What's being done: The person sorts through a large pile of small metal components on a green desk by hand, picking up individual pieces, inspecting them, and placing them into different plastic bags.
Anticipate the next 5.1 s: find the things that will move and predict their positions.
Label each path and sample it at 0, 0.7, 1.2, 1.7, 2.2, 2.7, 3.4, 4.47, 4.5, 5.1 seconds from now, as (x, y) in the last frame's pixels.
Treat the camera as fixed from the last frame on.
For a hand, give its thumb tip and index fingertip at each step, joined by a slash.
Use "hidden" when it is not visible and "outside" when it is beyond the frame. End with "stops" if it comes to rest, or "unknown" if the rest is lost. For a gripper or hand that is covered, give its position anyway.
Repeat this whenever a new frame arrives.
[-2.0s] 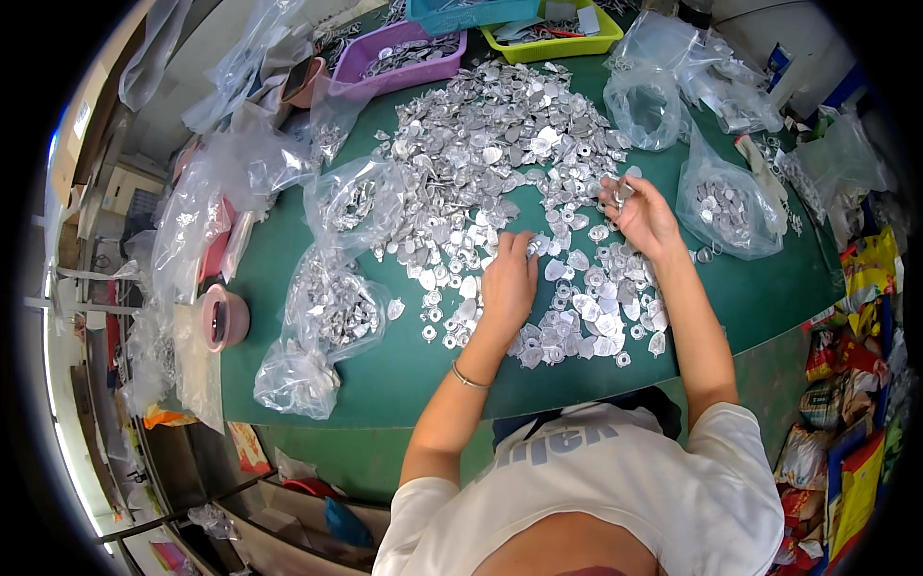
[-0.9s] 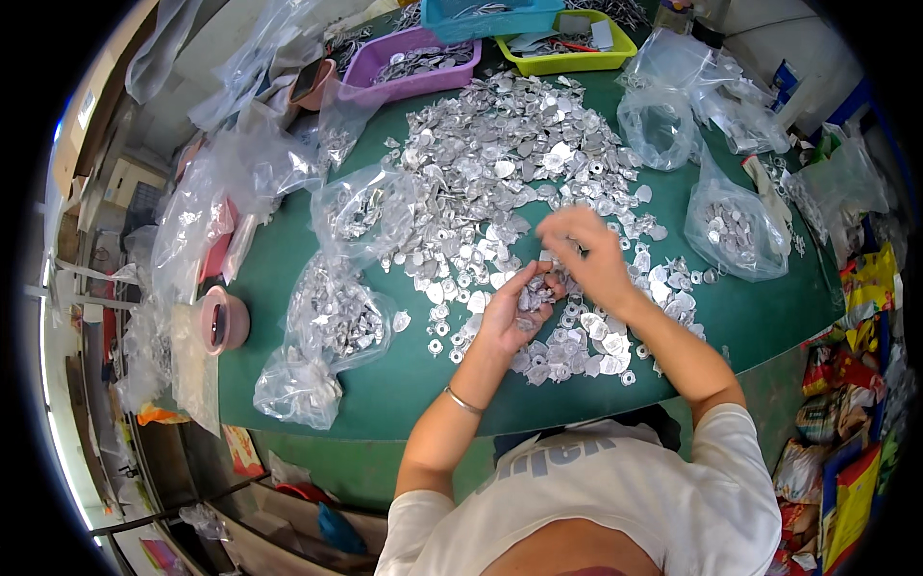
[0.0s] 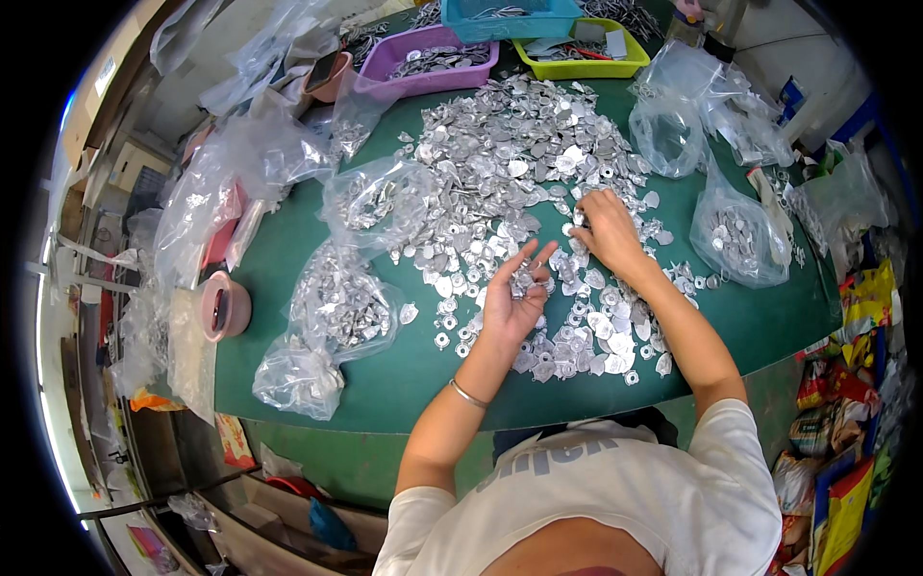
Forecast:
handful of small metal pieces: (528, 279) (525, 268) (476, 263) (469, 259) (485, 267) (480, 269) (510, 275) (525, 283) (525, 283) (552, 316)
left hand: (514, 251)/(532, 240) (496, 244)/(525, 237) (438, 242)/(463, 232) (432, 246)/(454, 233) (476, 244)/(480, 217) (468, 243)/(471, 219) (509, 253)/(513, 229) (513, 247)/(542, 252) (509, 244)/(544, 252) (560, 279)/(577, 288)
right hand: (572, 225)/(579, 209) (544, 251)/(545, 241) (568, 341)/(567, 330) (570, 318)/(568, 301) (548, 346)/(565, 298) (599, 325)/(603, 307) (601, 300)/(605, 291) (606, 320)/(627, 291) (593, 323)/(612, 293) (587, 302)/(589, 290)

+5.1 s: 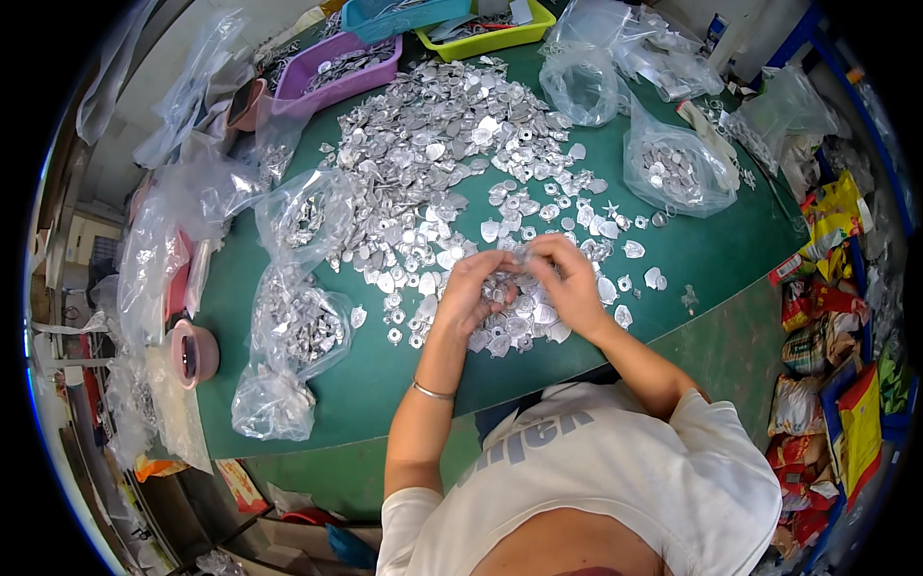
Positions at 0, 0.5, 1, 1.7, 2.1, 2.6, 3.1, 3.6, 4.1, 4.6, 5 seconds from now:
clear plastic bag of metal pieces: (301, 320) (301, 320) (301, 320) (301, 320) (301, 320) (301, 320) (301, 320) (301, 320) (301, 320) (303, 320) (285, 306)
handful of small metal pieces: (498, 288) (488, 276) (502, 288) hidden hidden (471, 254) (441, 265) (415, 317) hidden hidden hidden
small metal piece: (525, 256) (554, 255) (597, 228) (445, 293) hidden hidden hidden hidden hidden hidden hidden
left hand: (497, 249)/(517, 255) (485, 243)/(503, 237) (501, 243)/(527, 269) (499, 241)/(518, 234) (482, 222)/(506, 210) (454, 231)/(473, 206) (423, 240)/(434, 233) (387, 313)/(397, 277) (261, 328)/(256, 320) (350, 351)/(328, 350) (296, 327)/(295, 334)
right hand: (527, 265)/(527, 253) (563, 240)/(551, 236) (600, 213)/(594, 215) (443, 272)/(441, 278) (304, 312)/(301, 299) (536, 229)/(527, 214) (524, 297)/(519, 263) (526, 293)/(518, 262) stops

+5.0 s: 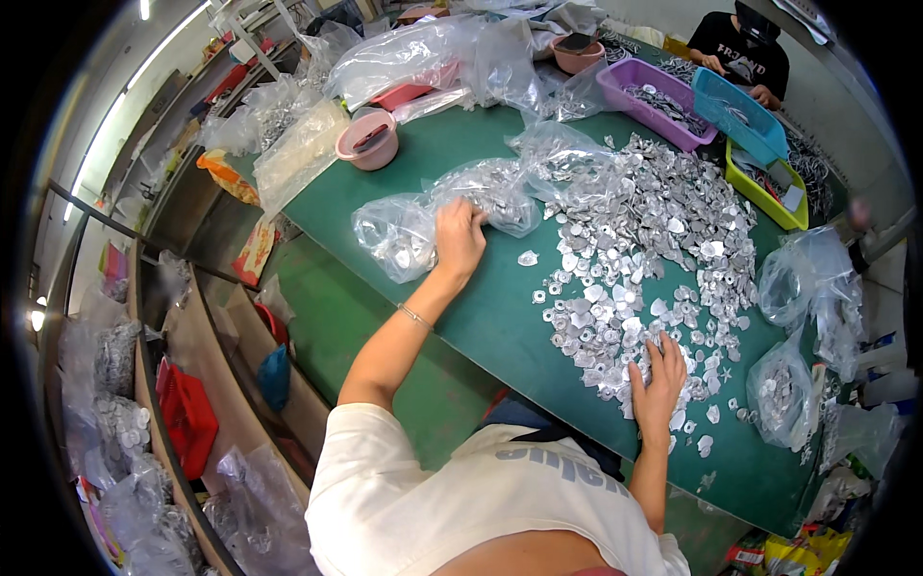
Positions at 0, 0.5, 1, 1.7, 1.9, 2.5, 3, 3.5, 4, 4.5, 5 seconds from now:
clear plastic bag of metal pieces: (487, 196) (500, 195) (508, 216) (505, 224) stops
handful of small metal pieces: hidden hidden hidden hidden hidden hidden (570, 314) (590, 331) (611, 338) (626, 323) (614, 328)
left hand: (481, 216)/(476, 219) (480, 216)/(479, 217) (509, 263)/(510, 253) (554, 375)/(578, 366) (580, 359)/(596, 343) (592, 351)/(610, 342) (574, 314)/(582, 304) (596, 337)/(592, 328) (617, 350)/(625, 338) (632, 332)/(645, 327) (619, 343)/(618, 328)
right hand: (635, 367)/(652, 345) (634, 369)/(650, 346) (632, 370)/(649, 348) (652, 386)/(663, 369) (626, 351)/(633, 335) (661, 369)/(670, 355) (654, 376)/(659, 369) (665, 374)/(672, 366) (663, 357)/(663, 349) (646, 373)/(655, 362) (696, 329)/(700, 324)

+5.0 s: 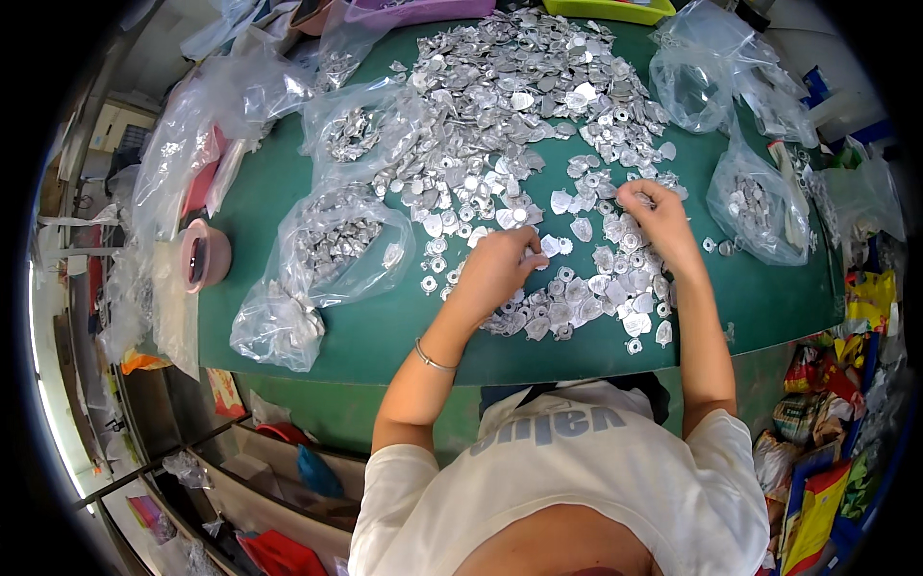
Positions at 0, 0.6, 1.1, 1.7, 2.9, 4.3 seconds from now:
handful of metal rings: hidden (661, 202) (598, 185) (634, 200) (653, 199) (695, 199)
left hand: (543, 264)/(532, 250) (545, 257)/(560, 244) (543, 241)/(566, 235) stops
right hand: (618, 195)/(619, 185) (666, 173)/(647, 173) (587, 189)/(597, 174) (619, 205)/(631, 195) (643, 213)/(644, 192) (698, 167)/(699, 185)

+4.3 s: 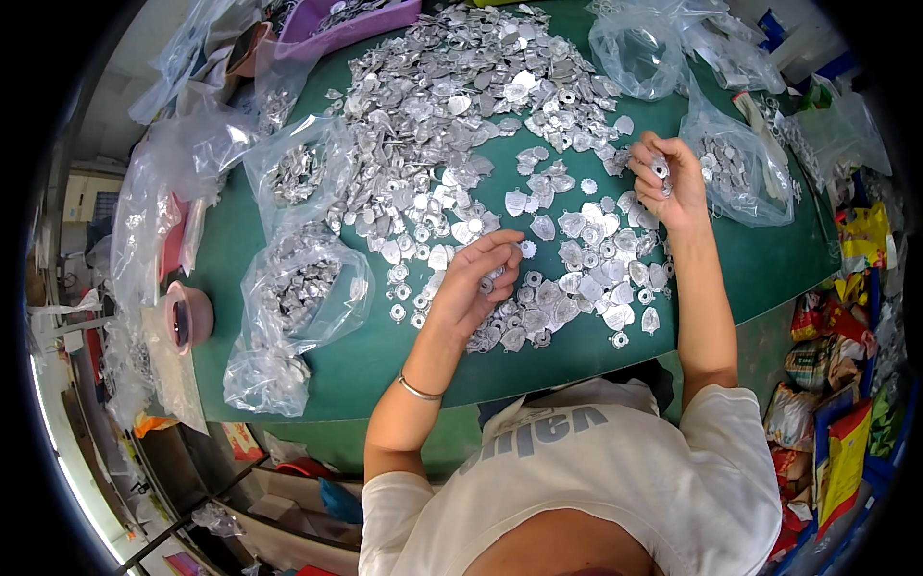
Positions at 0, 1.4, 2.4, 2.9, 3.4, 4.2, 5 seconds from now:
handful of metal rings: (660, 171) (638, 195) (663, 249) (625, 250) (636, 254) (613, 263) (606, 254)
right hand: (658, 137)/(662, 156) (616, 173)/(620, 178) (668, 207)/(657, 219) (610, 250)/(615, 236) (610, 256)/(617, 242) (593, 269)/(598, 244) (589, 266)/(597, 248)

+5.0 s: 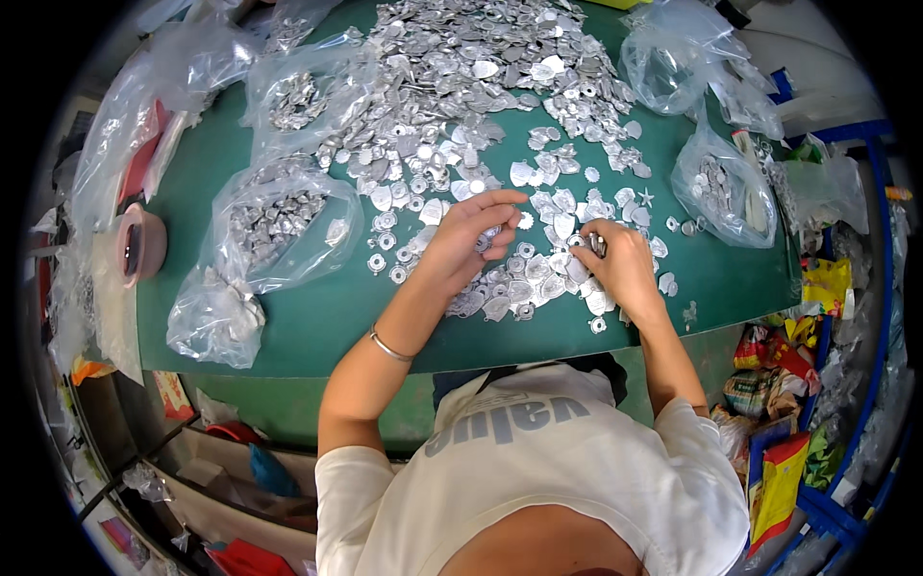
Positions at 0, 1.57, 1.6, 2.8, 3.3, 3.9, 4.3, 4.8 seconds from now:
handful of metal rings: (596, 243) (556, 224) (551, 218) (595, 216) (593, 201) (585, 190) stops
large clear plastic bag: (118, 127) (118, 127) (118, 127) (115, 146) (112, 125) (109, 134) stops
left hand: (511, 210)/(525, 200) (570, 242)/(566, 191) (564, 244)/(562, 193) (171, 130)/(147, 144) (104, 149)/(87, 159) (126, 100)/(113, 107) (182, 52)/(165, 62) (199, 69)/(194, 55)
right hand: (577, 251)/(588, 236) (565, 185)/(552, 181) (563, 185)/(552, 182) (592, 172)/(586, 189) (584, 171)/(584, 190) (581, 157)/(580, 173) (589, 165)/(581, 178) (587, 158)/(579, 171)

